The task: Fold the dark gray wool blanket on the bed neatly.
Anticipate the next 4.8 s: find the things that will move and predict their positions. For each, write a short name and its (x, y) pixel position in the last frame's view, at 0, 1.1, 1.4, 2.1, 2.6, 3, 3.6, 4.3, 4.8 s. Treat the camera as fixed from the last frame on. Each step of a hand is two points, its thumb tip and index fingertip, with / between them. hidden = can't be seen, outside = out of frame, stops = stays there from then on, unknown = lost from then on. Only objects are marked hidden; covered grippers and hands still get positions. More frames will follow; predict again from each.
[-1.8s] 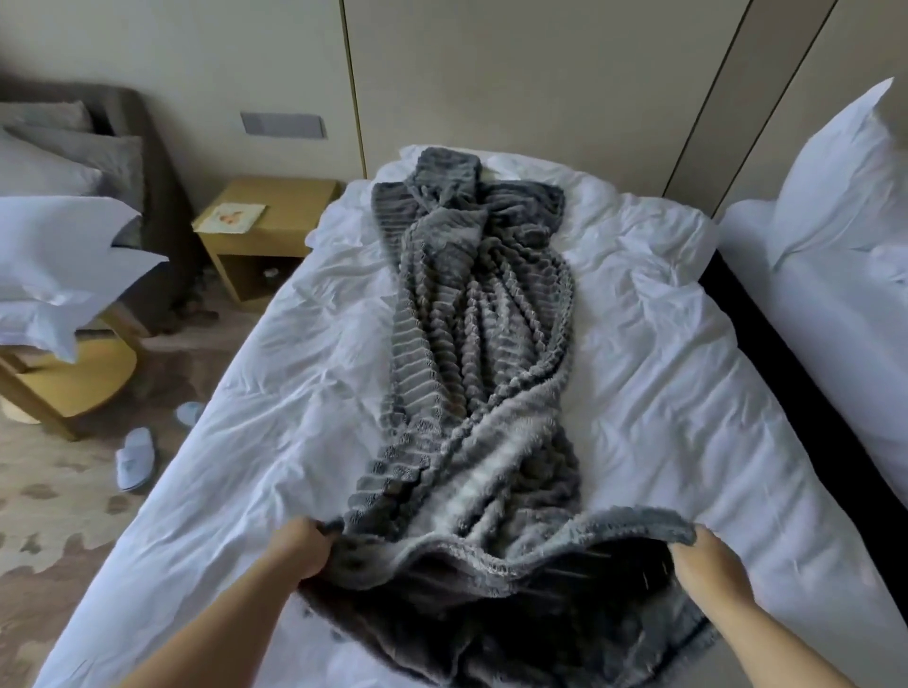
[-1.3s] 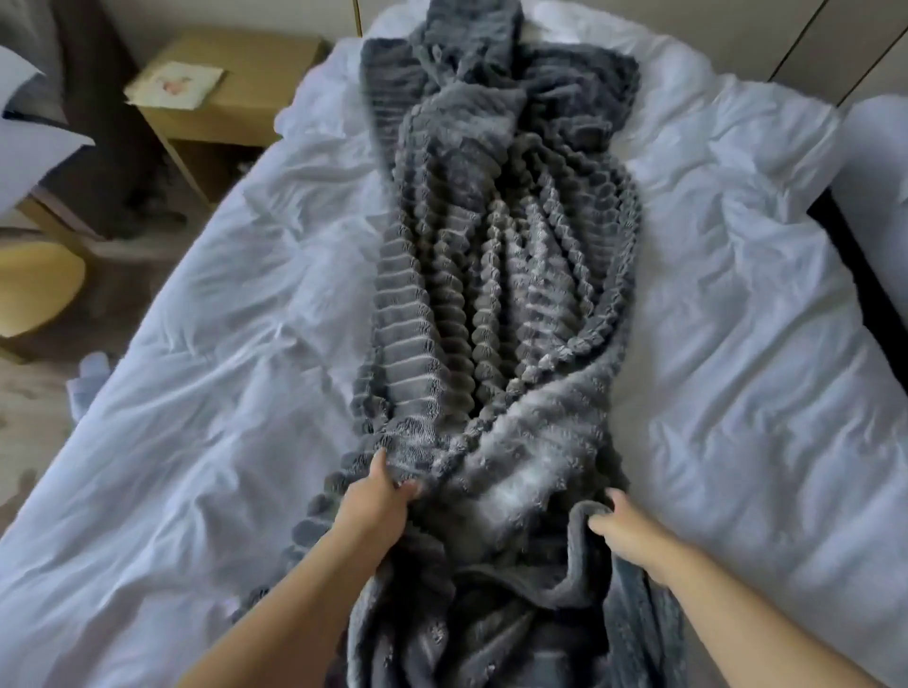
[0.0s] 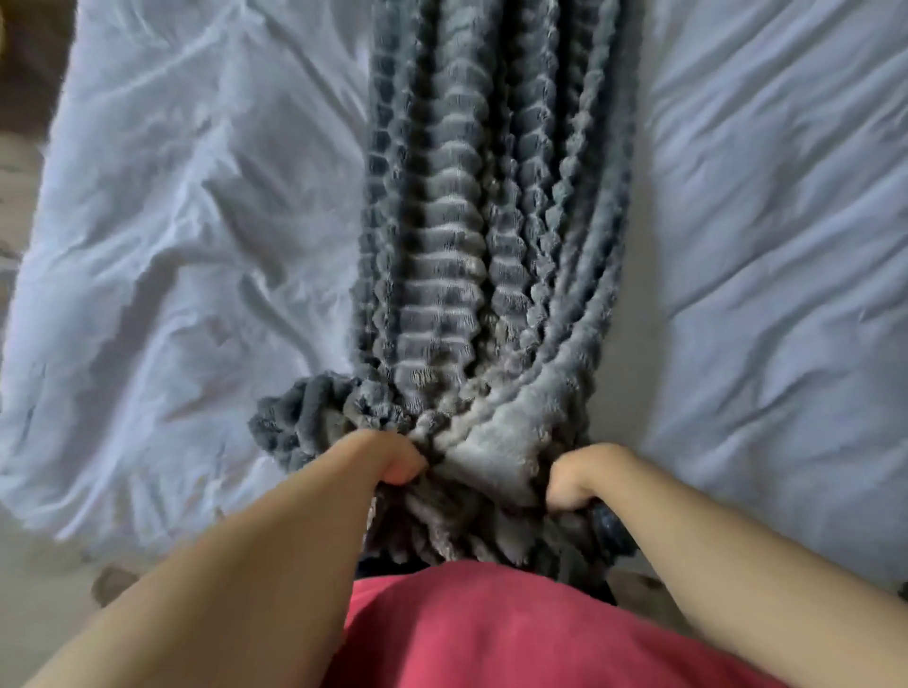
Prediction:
dark gray ribbed blanket: (475, 298) hidden (602, 52) (478, 437) (375, 607) (395, 450) (415, 292) (410, 214) (278, 67)

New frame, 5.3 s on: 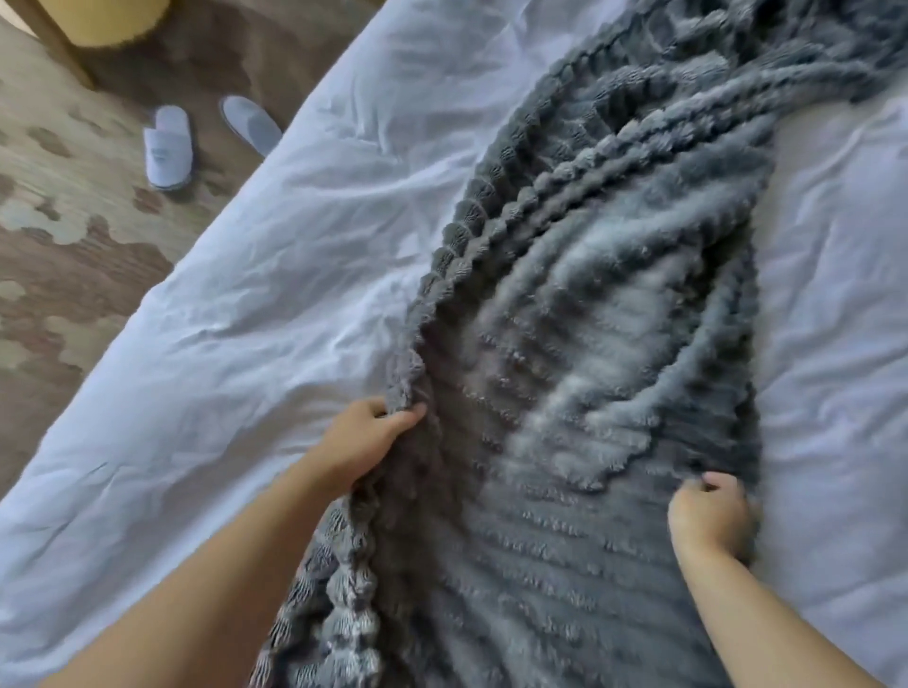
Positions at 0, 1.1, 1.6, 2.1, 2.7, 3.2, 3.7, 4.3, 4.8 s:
dark gray ribbed blanket: (575, 383) outside outside outside (644, 438) (657, 363) (657, 332) (592, 392) (640, 420)
left hand: (426, 405)/(412, 432) outside outside/(223, 652) outside (411, 483)/(413, 457) (504, 459)/(484, 404) (480, 358)/(472, 350) (485, 326)/(454, 351) (466, 334)/(478, 368)
right hand: (703, 488)/(707, 484) outside unknown

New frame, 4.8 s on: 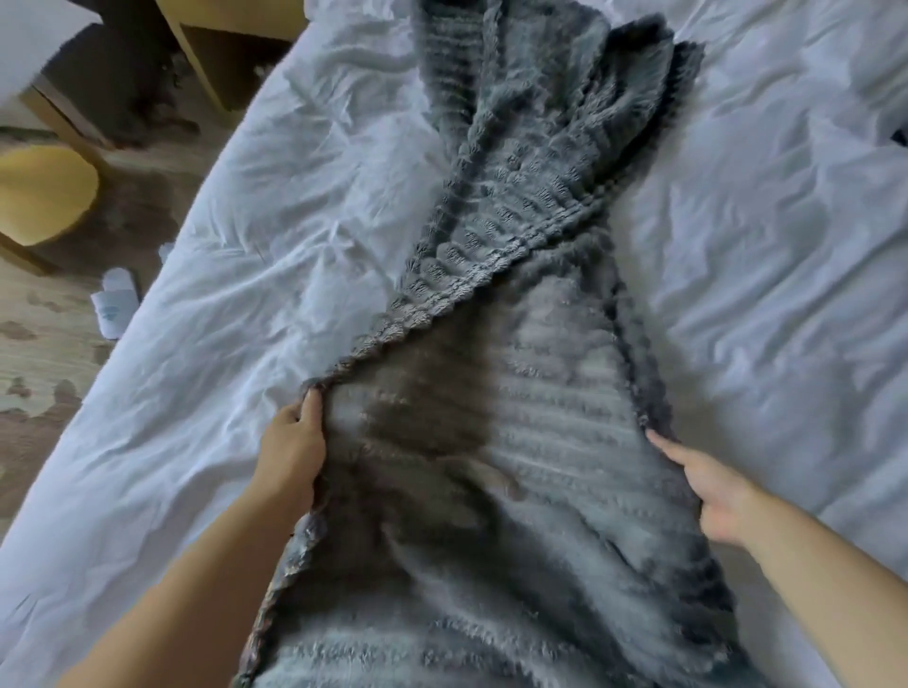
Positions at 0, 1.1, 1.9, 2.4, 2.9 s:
dark gray ribbed blanket: (497, 411) (506, 587) (491, 499) (493, 385) (525, 456)
right hand: (634, 433)/(627, 453) outside (527, 510)/(533, 524) (365, 374)/(354, 379) (664, 494)/(667, 502)

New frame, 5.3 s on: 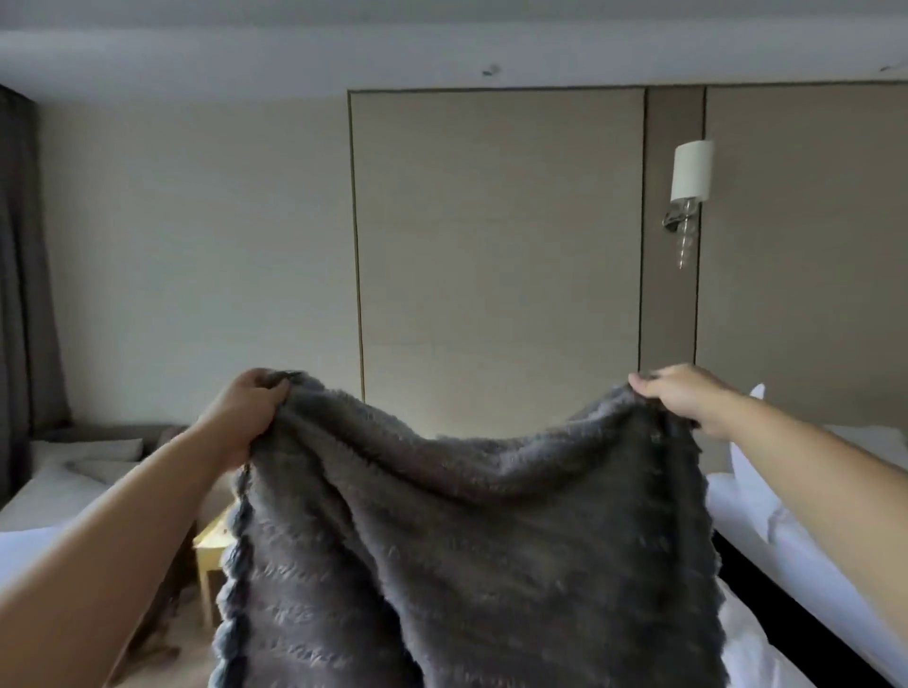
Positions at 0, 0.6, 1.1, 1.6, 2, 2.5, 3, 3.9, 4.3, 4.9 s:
dark gray ribbed blanket: (482, 560) (490, 517) outside outside outside outside outside outside outside outside
left hand: (292, 381)/(306, 386) (311, 362)/(314, 341) unknown
right hand: (620, 372)/(629, 383) (638, 340)/(627, 336) unknown

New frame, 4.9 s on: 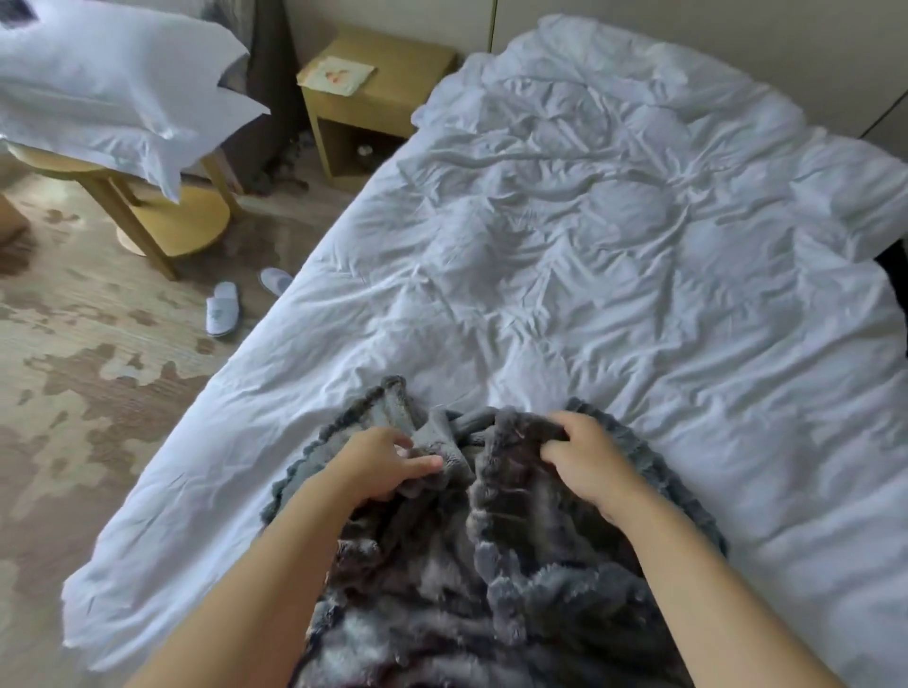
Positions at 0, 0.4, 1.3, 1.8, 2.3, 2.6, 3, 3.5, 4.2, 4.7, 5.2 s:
dark gray ribbed blanket: (490, 553) (547, 560) hidden hidden hidden hidden hidden (539, 331) outside outside (571, 517)
left hand: (441, 458)/(409, 452) (466, 384)/(464, 407) unknown
right hand: (539, 447)/(520, 444) (582, 474)/(577, 465) unknown

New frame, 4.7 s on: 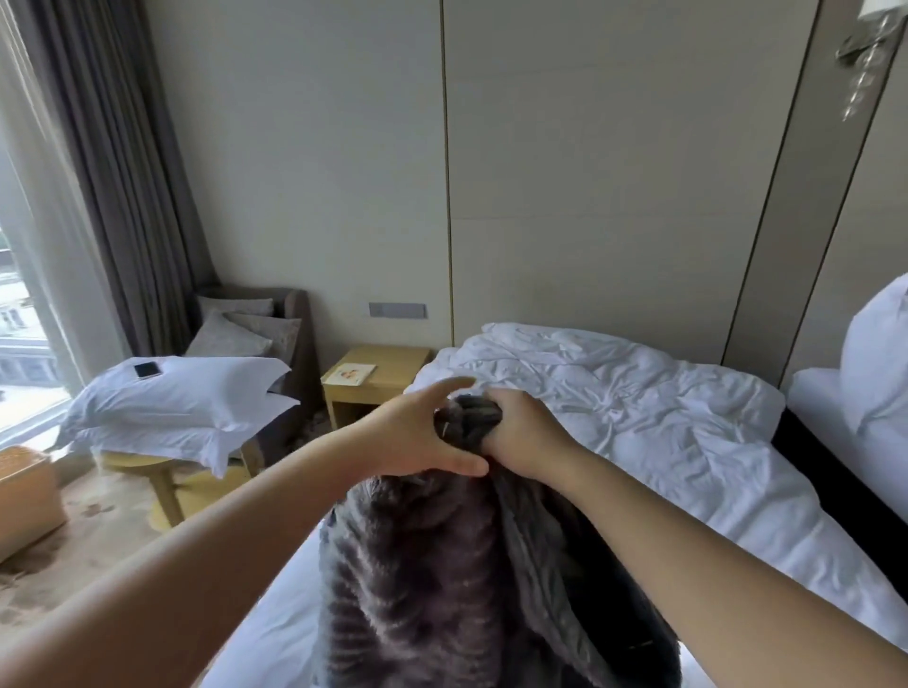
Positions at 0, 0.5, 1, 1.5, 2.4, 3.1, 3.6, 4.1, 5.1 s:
dark gray ribbed blanket: (482, 575) (482, 538) (456, 585) (502, 549) (523, 563) (540, 665) outside outside (523, 484)
left hand: (484, 466)/(475, 384) (414, 365)/(429, 359) (433, 391)/(454, 375) (428, 387)/(454, 356) (366, 420)/(363, 439) (338, 487)/(341, 497) (403, 620)/(399, 680) outside (433, 518)/(412, 527)
right hand: (473, 429)/(469, 430) (606, 499)/(605, 504) (711, 541)/(703, 544) (709, 535)/(715, 536) (856, 551)/(850, 540) (872, 624)/(860, 629) outside outside (617, 552)/(637, 568)

